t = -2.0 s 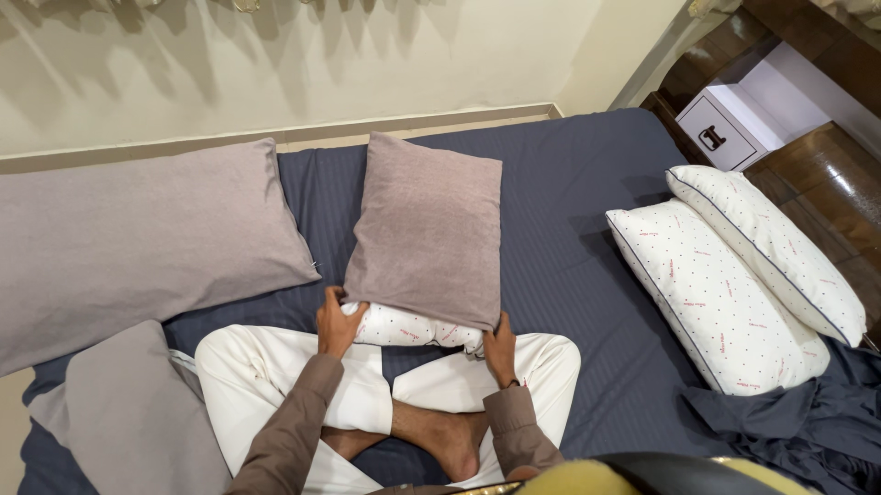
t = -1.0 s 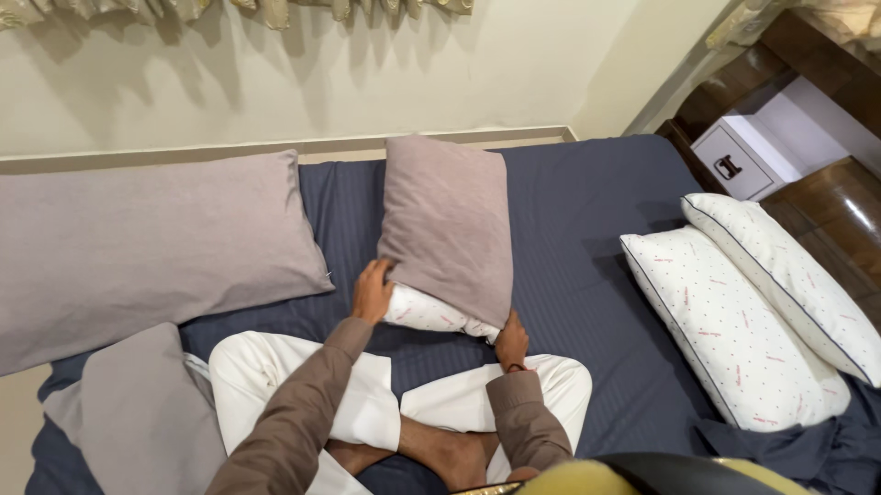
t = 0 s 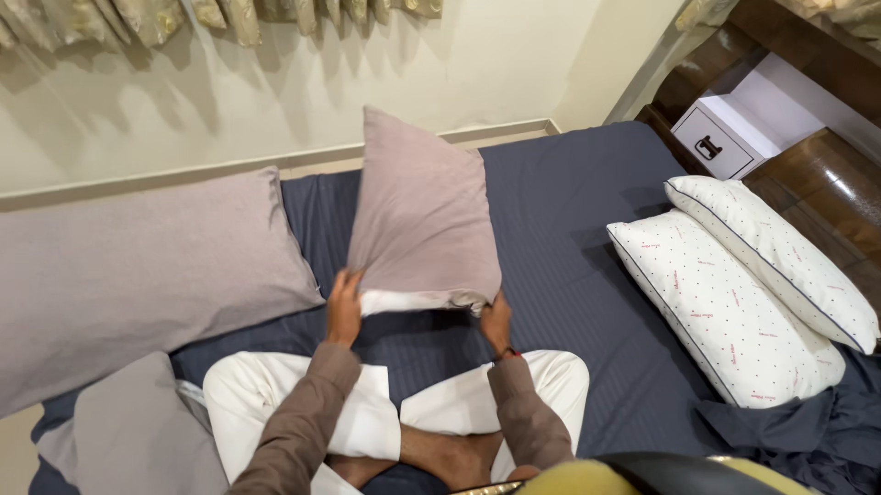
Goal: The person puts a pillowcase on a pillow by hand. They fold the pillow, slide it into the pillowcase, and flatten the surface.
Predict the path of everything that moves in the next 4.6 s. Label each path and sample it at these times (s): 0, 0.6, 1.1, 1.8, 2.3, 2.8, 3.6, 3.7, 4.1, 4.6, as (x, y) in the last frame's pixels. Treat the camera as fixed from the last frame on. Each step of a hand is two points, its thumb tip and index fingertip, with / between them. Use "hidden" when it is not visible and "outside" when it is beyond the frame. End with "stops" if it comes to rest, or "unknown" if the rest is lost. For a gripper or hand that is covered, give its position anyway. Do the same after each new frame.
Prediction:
pillow in mauve pillowcase: (424, 220) (434, 218) (416, 220) (404, 217) (407, 227) (413, 228) (404, 229) (406, 229) (405, 217) (408, 218)
left hand: (359, 297)/(361, 277) (369, 303)/(375, 278) (360, 294)/(359, 280) (358, 287)/(357, 278) (344, 306)/(345, 295) (348, 292)/(337, 291) (331, 306)/(322, 304) (332, 310)/(323, 308) (335, 267)/(314, 246) (416, 230)/(397, 196)
right hand: (484, 307)/(491, 281) (479, 317)/(483, 299) (482, 304)/(485, 281) (476, 313)/(482, 287) (475, 311)/(475, 292) (490, 292)/(485, 297) (475, 308)/(476, 318) (477, 309)/(477, 318) (480, 274)/(490, 255) (416, 232)/(444, 201)

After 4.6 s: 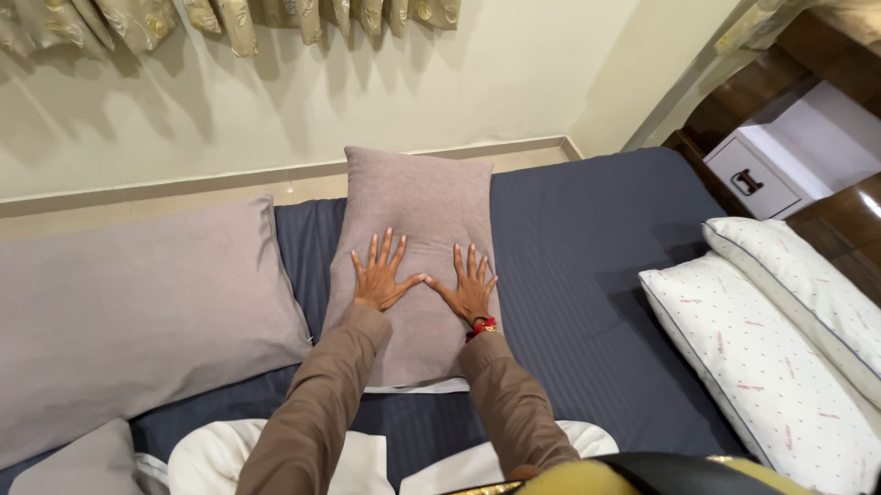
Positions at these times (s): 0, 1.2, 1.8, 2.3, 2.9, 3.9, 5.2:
left hand: (425, 278)/(404, 237) (416, 211)/(401, 180) (406, 215)/(383, 183) (404, 288)/(388, 240) (406, 313)/(379, 264) (322, 363)/(321, 361) (316, 372)/(314, 376)
right hand: (424, 281)/(456, 244) (415, 220)/(439, 189) (436, 221)/(458, 199) (435, 264)/(460, 236) (451, 311)/(480, 283) (490, 373)/(498, 355) (511, 371)/(514, 362)

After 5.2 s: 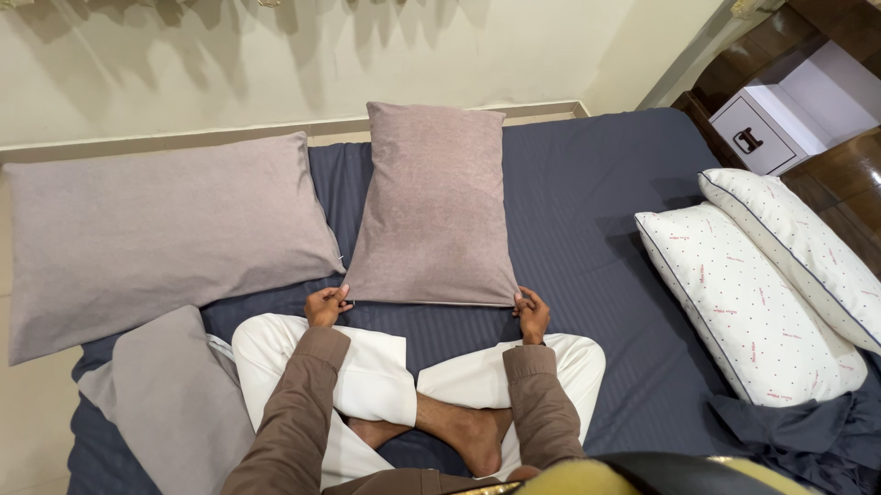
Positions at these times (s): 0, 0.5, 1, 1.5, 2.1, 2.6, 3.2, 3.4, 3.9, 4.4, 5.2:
left hand: (348, 283)/(346, 288) (351, 282)/(350, 286) (354, 283)/(354, 290) (355, 283)/(354, 290) (353, 284)/(352, 289) (342, 279)/(330, 281) (397, 306)/(406, 292) (402, 304)/(406, 292) (425, 312)/(428, 297) (448, 311)/(448, 306) (355, 297)/(365, 281)
right hand: (515, 290)/(518, 284) (477, 306)/(479, 289) (354, 303)/(362, 301) (358, 301)/(360, 300) (379, 306)/(381, 305) (415, 305)/(418, 302) (415, 306)/(419, 306) (421, 303)/(427, 303) (456, 305)/(460, 307) (480, 304)/(485, 305) (510, 290)/(510, 296)

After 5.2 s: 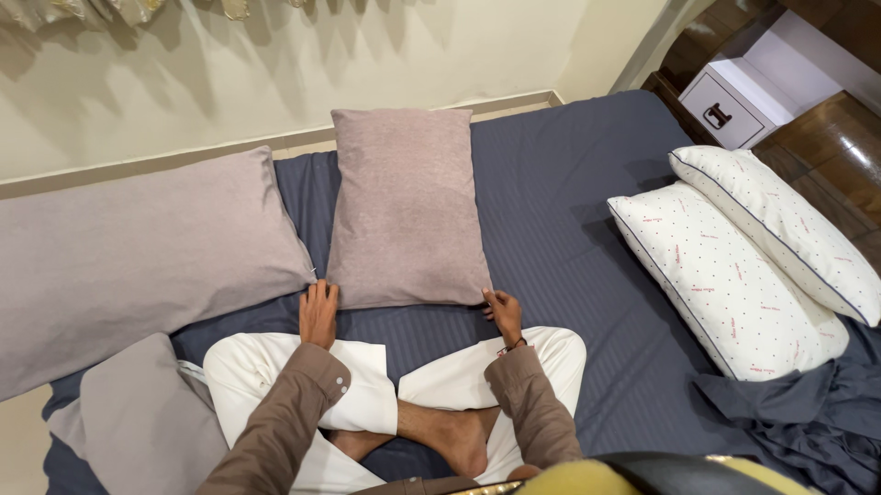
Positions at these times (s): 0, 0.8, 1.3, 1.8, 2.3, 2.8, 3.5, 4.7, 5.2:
pillow in mauve pillowcase: (407, 209) (396, 206) (396, 209) (397, 213) (404, 214) (404, 216) (405, 232) (401, 223) (399, 223)
left hand: (326, 309)/(335, 293) (318, 310)/(316, 298) (326, 297)/(324, 295) (318, 288)/(320, 292) (351, 260)/(346, 288) (347, 276)/(342, 297) (323, 304)/(311, 290) (407, 240)/(389, 203) (398, 242)/(378, 203)
right hand: (483, 289)/(485, 294) (487, 288)/(485, 296) (485, 294)/(483, 304) (481, 293)/(482, 303) (459, 264)/(474, 283) (461, 276)/(469, 281) (462, 301)/(479, 294) (407, 242)/(430, 211) (415, 248)/(441, 217)

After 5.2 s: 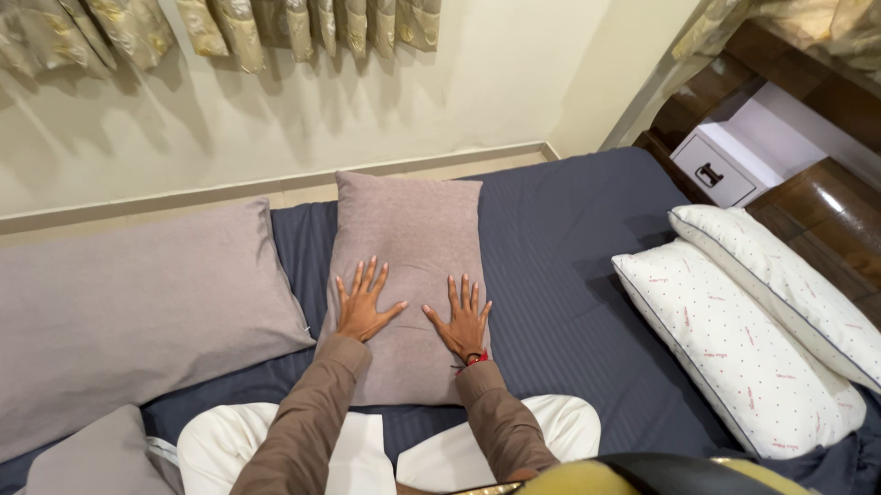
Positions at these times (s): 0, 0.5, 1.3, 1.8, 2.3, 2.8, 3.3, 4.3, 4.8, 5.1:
left hand: (406, 305)/(386, 264) (407, 311)/(386, 268) (403, 335)/(374, 290) (402, 337)/(373, 292) (401, 337)/(373, 292) (398, 337)/(370, 296) (395, 338)/(368, 298) (393, 338)/(365, 299) (391, 349)/(366, 306) (391, 349)/(366, 307)
right hand: (424, 311)/(451, 277) (427, 313)/(455, 280) (407, 330)/(437, 293) (408, 332)/(436, 295) (409, 331)/(437, 295) (409, 333)/(437, 297) (412, 333)/(440, 297) (414, 331)/(438, 298) (429, 340)/(444, 310) (429, 340)/(444, 310)

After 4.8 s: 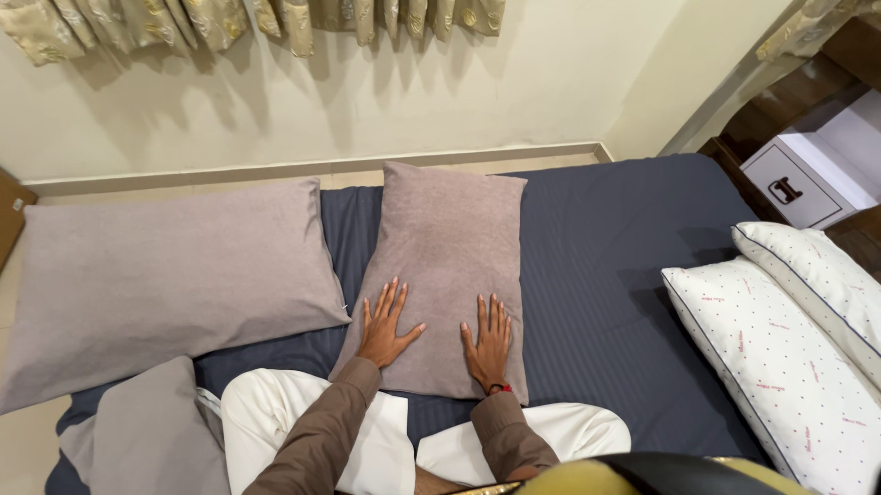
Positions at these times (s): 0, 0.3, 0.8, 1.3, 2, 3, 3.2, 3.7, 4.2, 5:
left hand: (425, 328)/(405, 284) (425, 328)/(405, 284) (424, 330)/(401, 289) (367, 333)/(358, 316) (364, 327)/(360, 339) (350, 345)/(343, 343) (346, 339)/(343, 335) (344, 339)/(343, 337) (342, 338)/(336, 332) (358, 359)/(351, 351)
right hand: (463, 324)/(481, 297) (463, 324)/(480, 297) (466, 332)/(484, 304) (487, 349)/(502, 323) (514, 344)/(513, 347) (508, 344)/(506, 356) (507, 343)/(505, 359) (509, 343)/(505, 361) (513, 341)/(510, 351) (520, 344)/(527, 348)

